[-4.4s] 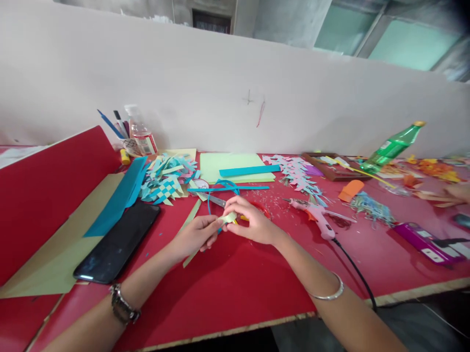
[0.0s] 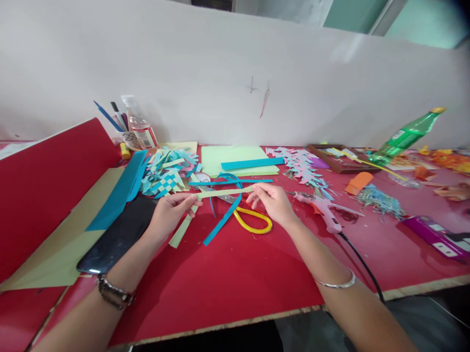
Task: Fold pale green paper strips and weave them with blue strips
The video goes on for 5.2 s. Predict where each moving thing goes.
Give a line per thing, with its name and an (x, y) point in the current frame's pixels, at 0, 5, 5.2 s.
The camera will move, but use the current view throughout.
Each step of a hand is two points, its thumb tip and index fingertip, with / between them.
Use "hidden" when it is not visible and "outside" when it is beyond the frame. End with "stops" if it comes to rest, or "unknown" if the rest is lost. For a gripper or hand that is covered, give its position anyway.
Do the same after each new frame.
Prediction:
wide pale green paper sheet: (63, 240) (14, 214) outside
left hand: (196, 197)/(200, 202) (45, 178)/(50, 155) (59, 170)/(57, 145)
right hand: (253, 186)/(250, 196) (243, 195)/(246, 190) (244, 196)/(247, 183)

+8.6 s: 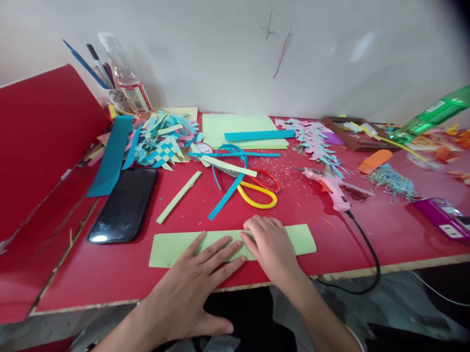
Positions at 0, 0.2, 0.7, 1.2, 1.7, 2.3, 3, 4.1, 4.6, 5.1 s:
left hand: (233, 334)/(247, 260) (233, 335)/(246, 260) (223, 333)/(241, 261) (222, 334)/(241, 260) (207, 318)/(228, 256) (204, 254)/(203, 229) (207, 258)/(204, 231) (218, 288)/(230, 252) (213, 315)/(229, 261) (211, 319)/(228, 261)
right hand: (244, 231)/(247, 235) (244, 231)/(246, 235) (245, 230)/(245, 235) (245, 230)/(246, 235) (246, 229)/(246, 235) (244, 230)/(246, 233) (229, 228)/(233, 235) stops

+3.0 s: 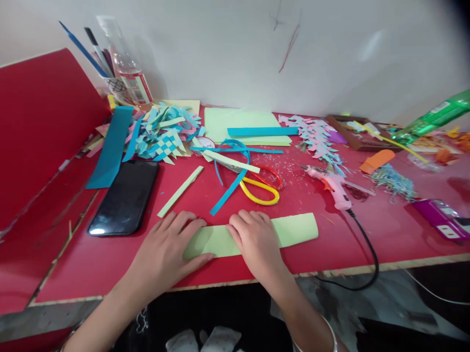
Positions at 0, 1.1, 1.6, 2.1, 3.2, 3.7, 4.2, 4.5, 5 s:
left hand: (209, 252)/(205, 226) (219, 282)/(232, 247) (214, 308)/(231, 256) (211, 312)/(230, 256) (191, 249)/(186, 224) (164, 239)/(167, 221) (162, 235)/(164, 217) (183, 253)/(189, 228) (203, 302)/(213, 257)
right hand: (230, 223)/(234, 230) (229, 225)/(233, 231) (230, 225)/(233, 231) (231, 225)/(233, 230) (207, 234)/(211, 234) (208, 229)/(211, 232) stops

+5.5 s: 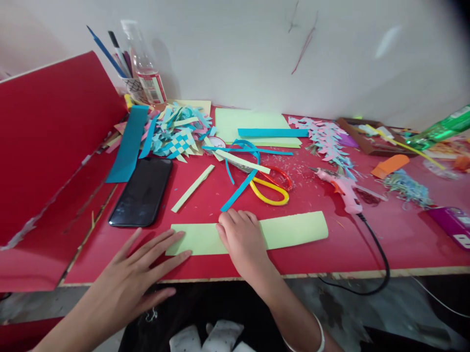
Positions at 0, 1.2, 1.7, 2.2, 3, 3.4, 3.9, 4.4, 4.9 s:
wide pale green paper sheet: (247, 235) (244, 236) (242, 236) (240, 235) (246, 235) (246, 234) (245, 234) (244, 234) (231, 238)
left hand: (170, 282)/(188, 254) (237, 290)/(240, 243) (255, 298)/(266, 249) (253, 298)/(260, 247) (251, 299)/(252, 244) (248, 295)/(252, 244) (245, 293)/(252, 244) (244, 296)/(251, 246) (221, 254)/(229, 227)
right hand: (221, 224)/(223, 227) (256, 231)/(261, 225) (280, 224)/(282, 226) (282, 222)/(283, 226) (264, 236)/(270, 215) (269, 243)/(274, 216) (297, 239)/(308, 212) (322, 240)/(311, 219) (272, 274)/(265, 231)

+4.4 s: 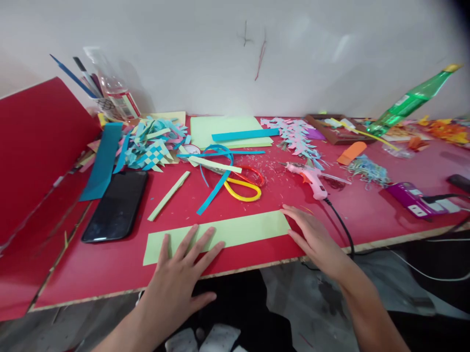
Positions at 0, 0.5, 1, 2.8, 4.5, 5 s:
wide pale green paper sheet: (221, 234) (206, 239) (190, 265) (206, 256) (192, 245) (190, 238)
left hand: (222, 292)/(225, 244) (197, 256)/(204, 229) (193, 273)/(210, 250) (116, 231)/(123, 217) unknown
right hand: (293, 229)/(282, 211) (247, 267)/(239, 228) (228, 278)/(221, 245) (237, 246)/(245, 253) (215, 239)/(219, 242) (233, 231)/(237, 240)

